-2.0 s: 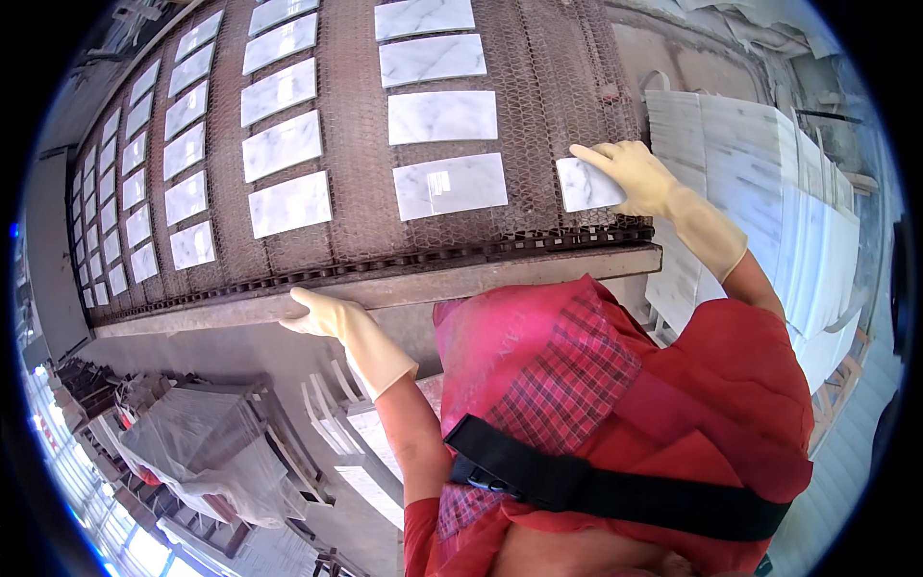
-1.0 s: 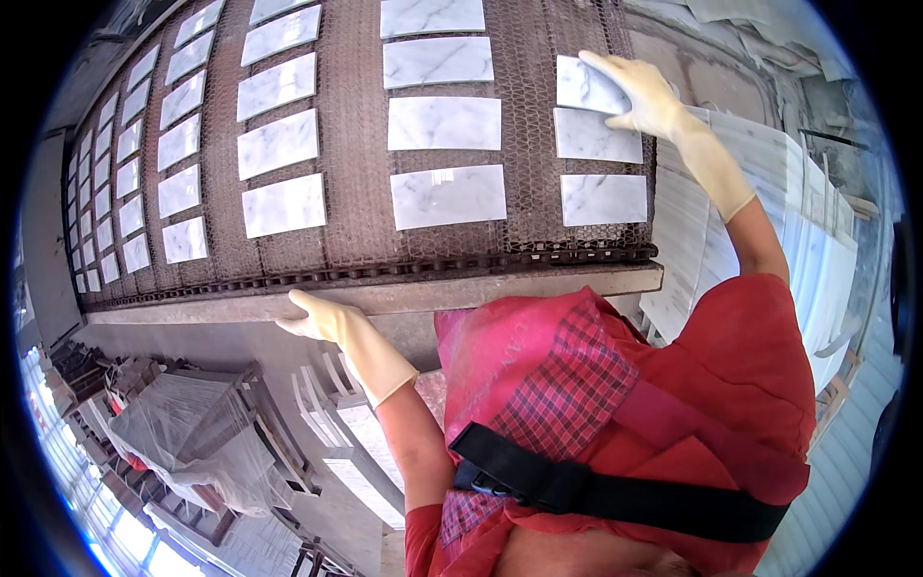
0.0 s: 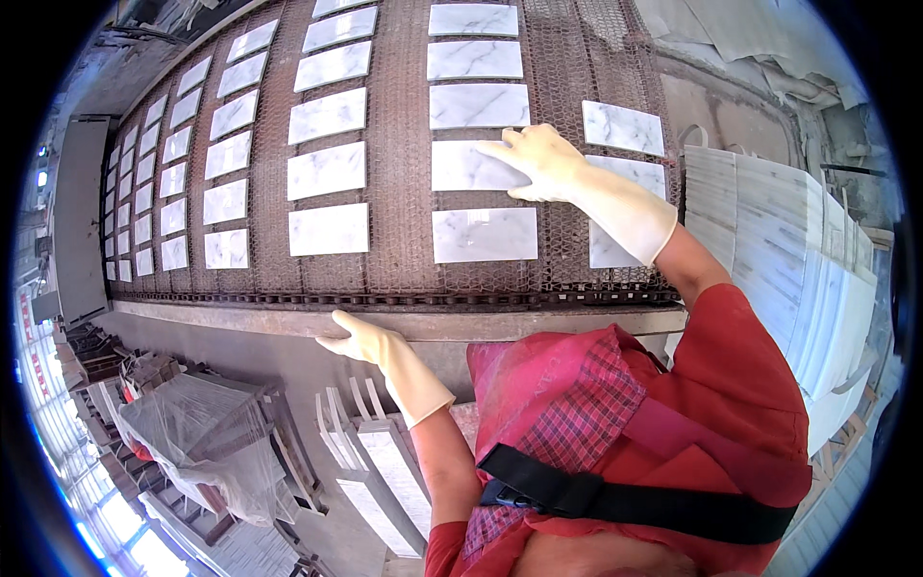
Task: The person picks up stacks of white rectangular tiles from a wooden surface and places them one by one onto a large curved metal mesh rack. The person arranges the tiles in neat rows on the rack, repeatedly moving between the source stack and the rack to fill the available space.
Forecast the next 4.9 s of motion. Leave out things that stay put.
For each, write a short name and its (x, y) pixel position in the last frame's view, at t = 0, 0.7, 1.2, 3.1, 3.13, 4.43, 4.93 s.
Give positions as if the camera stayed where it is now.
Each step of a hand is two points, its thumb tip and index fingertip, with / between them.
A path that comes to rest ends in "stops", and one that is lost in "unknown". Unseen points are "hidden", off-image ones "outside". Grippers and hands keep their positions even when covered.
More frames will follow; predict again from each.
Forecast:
right hand: (515, 190)/(482, 142) (603, 147)/(586, 100) (619, 140)/(604, 96) (392, 355)/(359, 357) (392, 368)/(361, 371) (378, 415)/(372, 399) (375, 412)/(372, 394)

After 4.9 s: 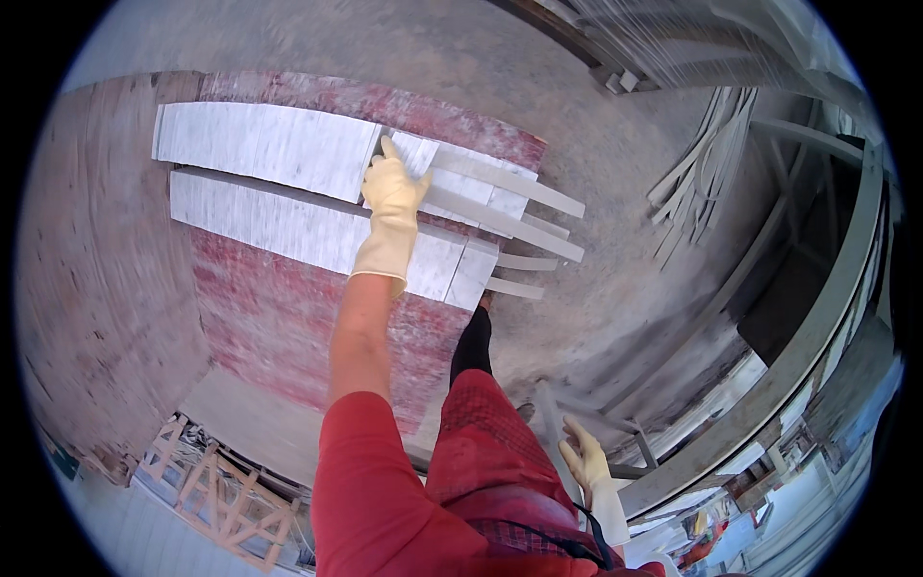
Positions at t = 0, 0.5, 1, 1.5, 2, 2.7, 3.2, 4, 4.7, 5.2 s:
white marble tile: (408, 162) (402, 178) (547, 435) (564, 541) (565, 561) (560, 570) (546, 562) (544, 559) (549, 566) (601, 549)
left hand: (422, 181)/(382, 140) (435, 208)/(393, 169) (546, 448)/(545, 394) (559, 542)/(577, 511) (562, 568)/(578, 541) (582, 568)/(595, 552) (628, 518)/(630, 497) (626, 513)/(629, 495) (624, 504)/(628, 488) (620, 511)/(624, 496)
right hand: (559, 444)/(569, 418) (553, 445)/(561, 420) (550, 472)/(572, 435) (557, 562)/(586, 526) (555, 574)/(583, 553) outside/(574, 558) (541, 568)/(546, 555) (541, 559)/(543, 559) (543, 559)/(553, 566) (589, 544)/(611, 550)

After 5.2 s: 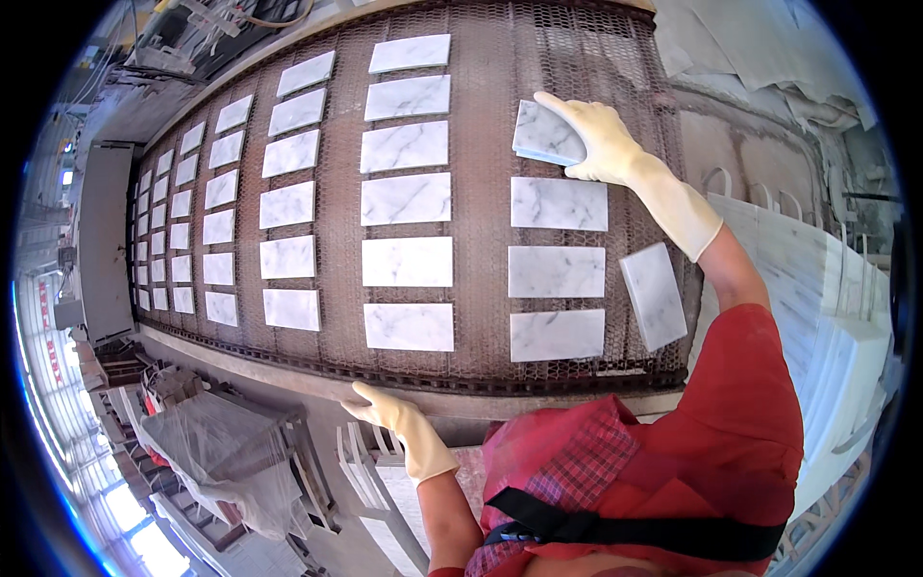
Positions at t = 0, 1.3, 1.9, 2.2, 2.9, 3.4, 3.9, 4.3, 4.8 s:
white marble tile: (557, 133) (552, 126) (548, 89) (543, 49) stops
white marble tile: (653, 296) (653, 296) (653, 296) (653, 296) (653, 296) (653, 296) (645, 279) (664, 271) (672, 101)
left hand: (355, 383)/(342, 400) (362, 383)/(346, 403) (366, 387)/(351, 405) (367, 390)/(353, 408) (374, 385)/(359, 406) (374, 377)/(359, 398) (376, 369)/(359, 394) (377, 369)/(359, 393) (379, 383)/(362, 403)
right hand: (575, 165)/(541, 96) (566, 158)/(524, 96) (560, 113)/(523, 65) (552, 73)/(522, 31) (586, 80)/(572, 44) (658, 279)/(681, 222) (628, 299)/(657, 236) (649, 293)/(675, 223) (675, 132)/(662, 66)

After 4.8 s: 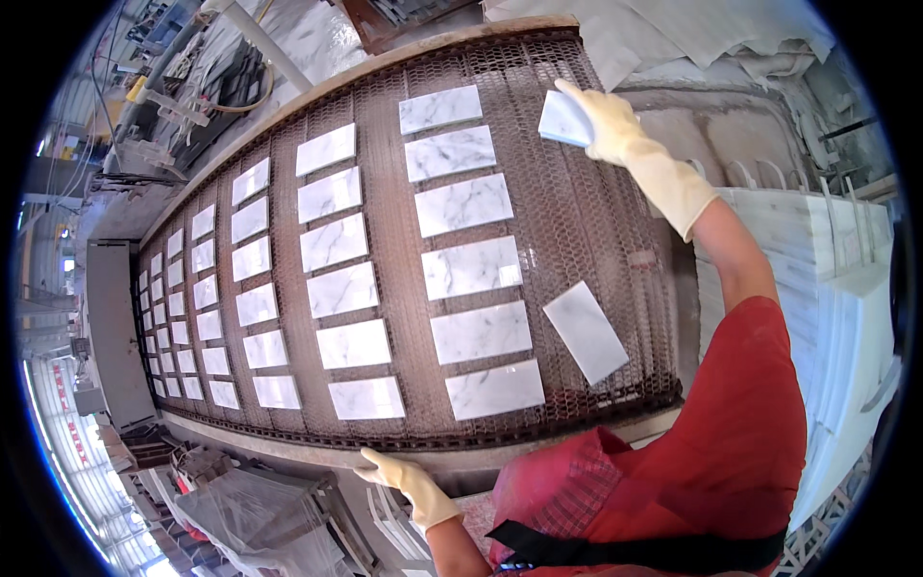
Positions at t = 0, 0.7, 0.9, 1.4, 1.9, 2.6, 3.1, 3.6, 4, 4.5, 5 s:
white marble tile: (577, 120) (568, 93) (579, 105) (590, 143) (601, 189) stops
white marble tile: (586, 333) (586, 333) (586, 333) (586, 333) (586, 333) (586, 333) (580, 320) (621, 250) (634, 285) (633, 311) (633, 311)
left hand: (363, 449)/(356, 466) (365, 452)/(359, 469) (368, 454)/(361, 470) (369, 451)/(364, 469) (374, 450)/(366, 469) (379, 443)/(371, 464) (381, 438)/(370, 460) (382, 441)/(372, 462) (385, 445)/(375, 464) (387, 443)/(375, 463) (391, 453)/(378, 470)
right hand: (595, 149)/(561, 84) (593, 112)/(541, 66) (601, 129)/(548, 79) (611, 163)/(560, 119) (621, 210)/(571, 168) (591, 323)/(594, 265) (572, 334)/(576, 269) (628, 263)/(581, 217) (643, 297)/(597, 262) (619, 255)/(597, 223) (584, 117)/(550, 79)

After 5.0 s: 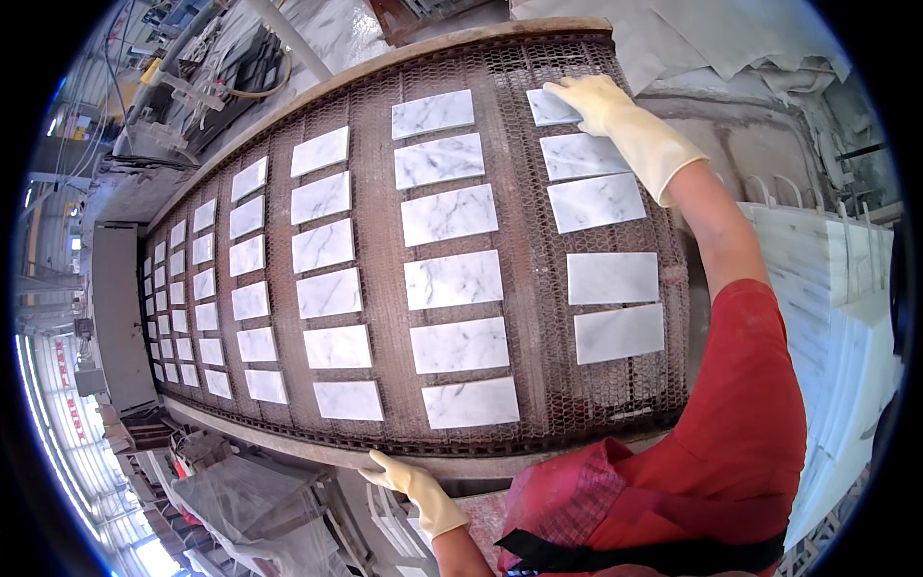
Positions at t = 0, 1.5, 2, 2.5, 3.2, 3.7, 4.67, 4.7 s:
white marble tile: (586, 154) (583, 157) (579, 144) (577, 133) stops
white marble tile: (596, 202) (596, 202) (596, 202) (596, 202) (594, 185) (597, 178) stops
white marble tile: (613, 278) (613, 278) (613, 278) (613, 278) (613, 278) (608, 276) (605, 245) (605, 245)
left hand: (372, 452)/(361, 467) (380, 452)/(368, 468) (385, 452)/(371, 467) (386, 451)/(375, 466) (390, 453)/(378, 468) (394, 453)/(382, 469) stops
right hand: (584, 124)/(550, 83) (601, 175)/(559, 140) (598, 161)/(555, 118) (595, 155)/(556, 114) (607, 209)/(566, 161) (621, 295)/(591, 242) (616, 279)/(582, 239) (619, 298)/(585, 258)

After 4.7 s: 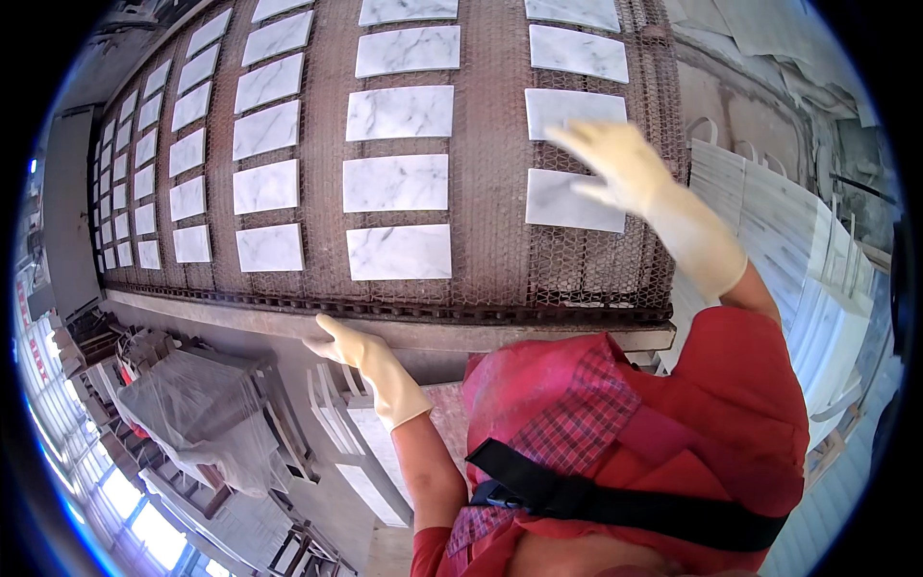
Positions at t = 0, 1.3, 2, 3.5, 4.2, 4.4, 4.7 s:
stack of white marble tiles: hidden hidden (348, 470) (344, 466) (363, 441) (364, 445) (348, 465)
left hand: (320, 316)/(308, 338) (359, 303)/(337, 310) (396, 419)/(400, 422) (350, 449)/(344, 462) (371, 435)/(375, 429) (374, 445)/(374, 419) (357, 468)/(363, 428)
right hand: (581, 172)/(552, 118) (530, 267)/(494, 247) (385, 420)/(364, 419) (385, 397)/(379, 381) (392, 406)/(387, 388) (381, 426)/(383, 405) (374, 451)/(387, 429)

